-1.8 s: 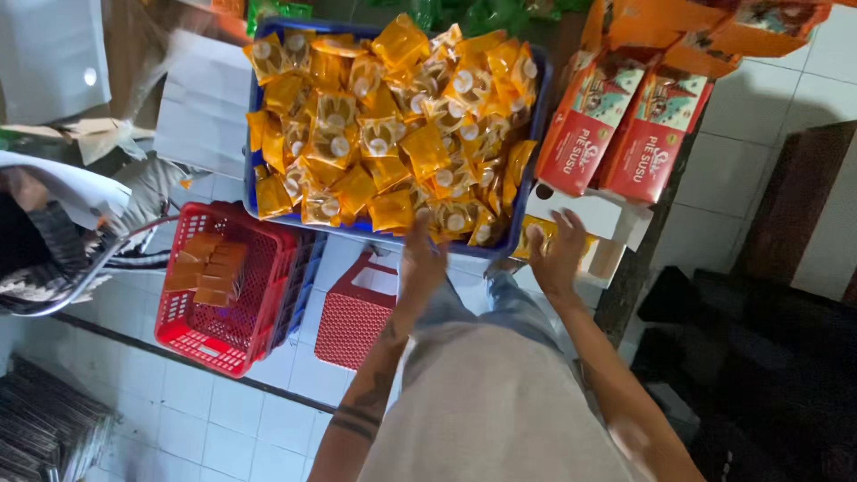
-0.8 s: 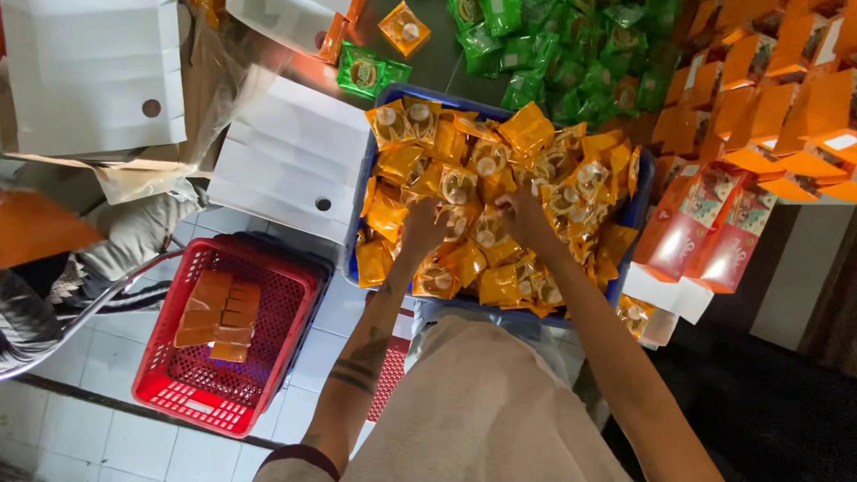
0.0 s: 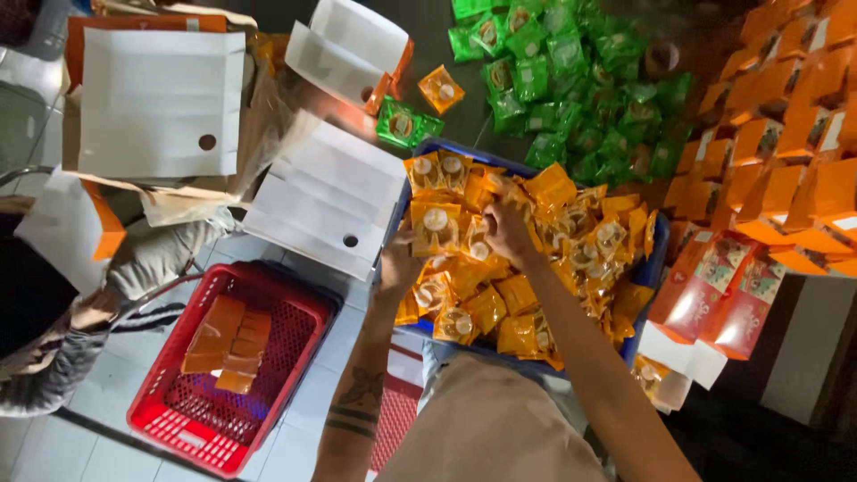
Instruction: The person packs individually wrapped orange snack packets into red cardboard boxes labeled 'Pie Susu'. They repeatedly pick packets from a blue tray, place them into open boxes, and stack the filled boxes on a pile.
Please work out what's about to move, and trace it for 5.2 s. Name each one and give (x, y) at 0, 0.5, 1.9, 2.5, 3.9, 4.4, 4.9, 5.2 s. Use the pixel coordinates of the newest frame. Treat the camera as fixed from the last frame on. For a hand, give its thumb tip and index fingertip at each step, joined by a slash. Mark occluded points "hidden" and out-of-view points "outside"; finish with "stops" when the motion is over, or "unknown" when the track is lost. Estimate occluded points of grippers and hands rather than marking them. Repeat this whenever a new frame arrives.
red Pie Susu cardboard box: (674, 368) (674, 368) (674, 368) (674, 368) (691, 396) (703, 397) (669, 385) (672, 379)
bunch of orange snack packets: (437, 229) (477, 264) (674, 432) (685, 396) (699, 415) hidden hidden hidden
left hand: (440, 251)/(428, 225) (471, 252)/(483, 271) (698, 418)/(662, 416) (669, 389)/(662, 348) (639, 377)/(664, 358) (680, 376)/(687, 371) (653, 394)/(684, 366) (673, 406)/(681, 356)
right hand: (479, 219)/(478, 215) (570, 246)/(566, 251) (679, 437)/(662, 433) (688, 398)/(707, 389) (721, 421)/(760, 422) (732, 422)/(740, 399) (671, 411)/(706, 384) (673, 403)/(706, 376)

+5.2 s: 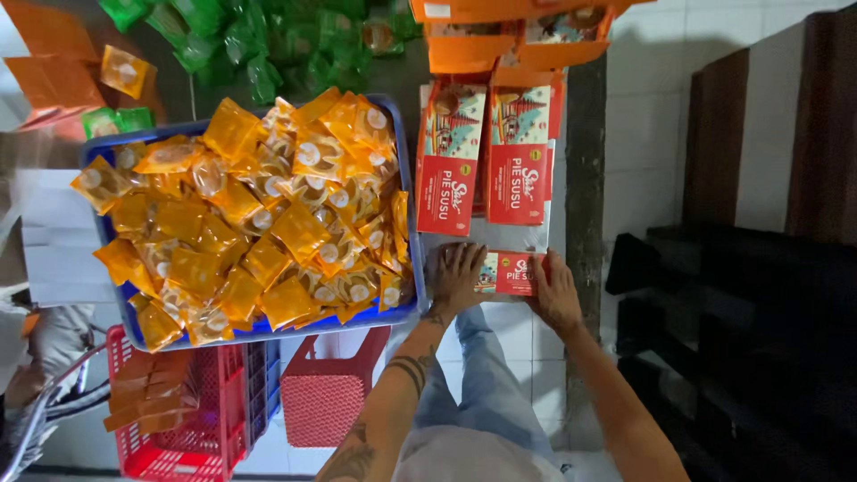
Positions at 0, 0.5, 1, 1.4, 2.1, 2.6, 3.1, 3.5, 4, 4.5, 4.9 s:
red Pie Susu cardboard box: (498, 273) (497, 212) (483, 114) stops
red Pie Susu cardboard box: hidden (14, 63) (14, 63) (14, 63) (1, 68) (158, 128) (444, 337) (525, 265) (486, 268) stops
left hand: (507, 301)/(494, 245) (421, 319)/(364, 300) (308, 361)/(258, 357) (85, 288)/(45, 285) outside outside/(74, 222) (317, 312)/(325, 280) (288, 390)/(288, 362) (270, 402)/(256, 376) (259, 329)/(247, 306) (221, 272)/(249, 258)
right hand: (512, 297)/(530, 255) (511, 263)/(512, 199) (462, 225)/(474, 191) (398, 290)/(388, 260) (373, 325)/(394, 309) (261, 326)/(281, 296) (508, 378)/(531, 365) (462, 316)/(477, 306) (438, 329)/(428, 294) (276, 287)/(253, 243) (269, 256)/(281, 227)

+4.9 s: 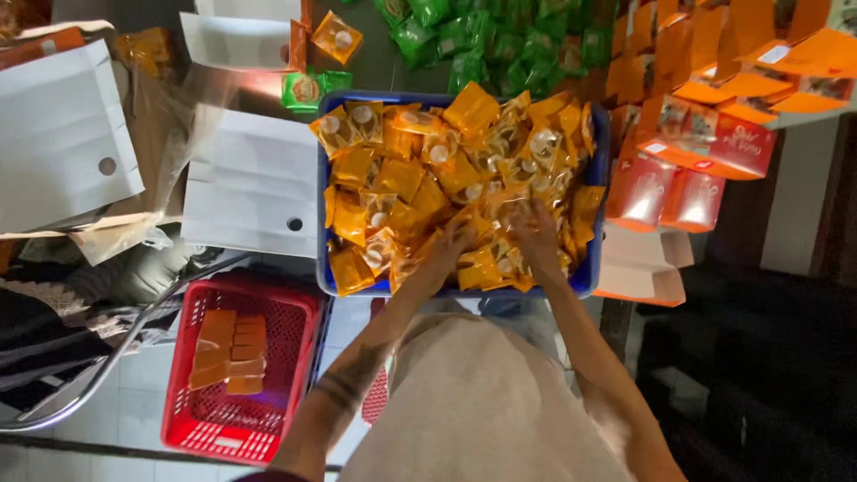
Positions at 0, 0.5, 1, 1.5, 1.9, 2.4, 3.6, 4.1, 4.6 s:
bunch of orange snack packets: hidden (418, 232) (411, 220) (429, 232) (555, 267) (657, 287) (614, 282) stops
left hand: (479, 229)/(474, 224) (424, 209)/(437, 209) (391, 193)/(413, 198) (391, 202)/(438, 210) (564, 247)/(566, 271) (658, 311)/(607, 299) (444, 228)/(402, 203) (443, 231)/(409, 193) (347, 179)/(376, 190)
right hand: (515, 223)/(524, 201) (451, 186)/(472, 184) (440, 165)/(457, 172) (493, 202)/(486, 193) (629, 256)/(645, 225) (654, 284)/(656, 279) (460, 231)/(449, 198) (446, 233)/(415, 193) (434, 236)/(409, 199)

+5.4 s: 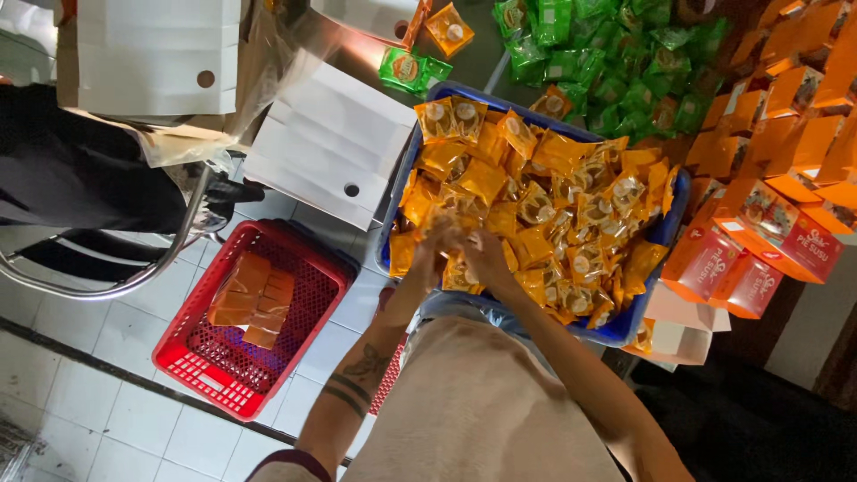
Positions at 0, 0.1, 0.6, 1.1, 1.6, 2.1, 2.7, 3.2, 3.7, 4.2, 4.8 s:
bunch of orange snack packets: (453, 225) (431, 227) (430, 224) (484, 227) (580, 272) (660, 389) (680, 370) (695, 363) (664, 346) (693, 360) hidden
left hand: (451, 215)/(447, 220) (436, 239)/(439, 223) (405, 196)/(430, 199) (445, 191)/(494, 210) (562, 261)/(568, 243) (639, 405)/(656, 357) (700, 361)/(691, 349) (659, 380)/(616, 350) (672, 371)/(624, 350) (553, 319)/(560, 288) (539, 294)/(549, 273)
right hand: (446, 230)/(454, 239) (461, 217)/(471, 215) (504, 187)/(506, 174) (512, 239)/(516, 230) (621, 275)/(627, 277) (635, 358)/(650, 314) (678, 342)/(655, 339) (686, 349)/(699, 349) (644, 335)/(664, 338) (618, 301)/(619, 291) (570, 255)/(580, 237)

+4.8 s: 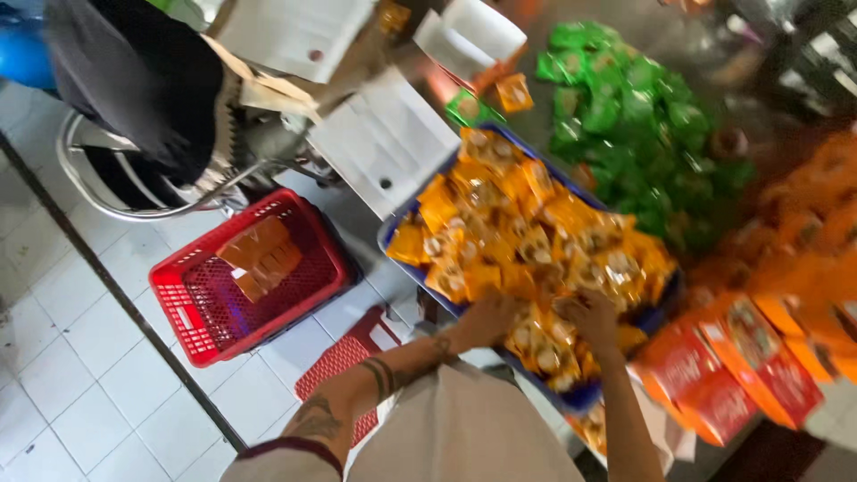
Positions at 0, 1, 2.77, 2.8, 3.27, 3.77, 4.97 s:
red Pie Susu cardboard box: (640, 428) (640, 428) (640, 428) (640, 428) (640, 428) (640, 428) (630, 449)
bunch of orange snack packets: hidden (468, 221) (649, 442) (651, 440) (651, 452) (645, 464) outside
left hand: (511, 321)/(526, 305) (475, 220)/(465, 226) (635, 440)/(622, 412) (632, 441)/(621, 412) (605, 454)/(589, 410) (608, 457)/(596, 427) (608, 409)/(596, 389)
right hand: (552, 298)/(567, 288) (565, 242)/(573, 251) (632, 442)/(642, 428) (638, 435)/(650, 440) (634, 435)/(637, 420) (664, 469)/(645, 447) (675, 471)/(683, 453)

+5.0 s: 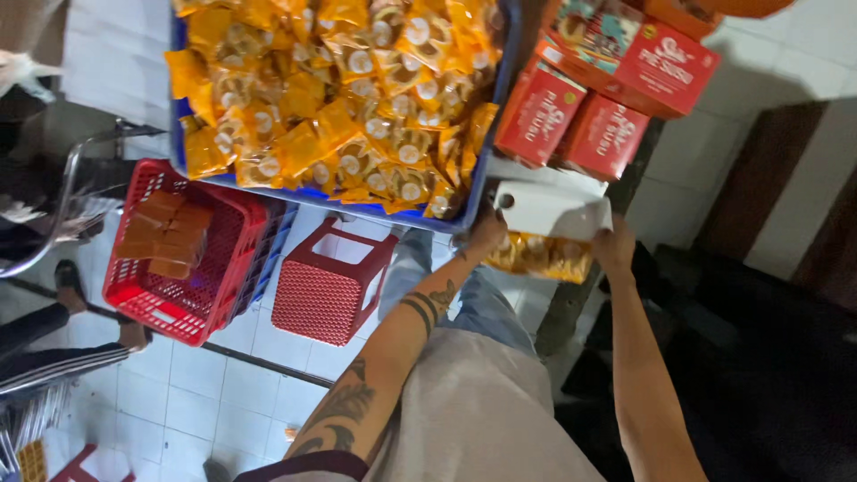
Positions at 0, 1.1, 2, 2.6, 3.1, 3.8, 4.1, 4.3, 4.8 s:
red Pie Susu cardboard box: (549, 230) (547, 218) (568, 98) stops
red Pie Susu cardboard box: hidden hidden outside outside outside (426, 145) (519, 242) (562, 219) (523, 199)
left hand: (506, 205)/(494, 192) (541, 236)/(554, 194) (366, 214)/(328, 188) outside outside (306, 148)/(327, 152) (431, 208)/(472, 175) (434, 241)/(445, 189) (329, 215)/(311, 174)
right hand: (605, 226)/(613, 204) (549, 245)/(584, 208) (557, 165)/(587, 100) (389, 145)/(406, 111) (358, 147)/(375, 129) (382, 222)/(445, 176) (494, 309)/(516, 309) (475, 254)/(500, 249) (479, 227)/(482, 210)

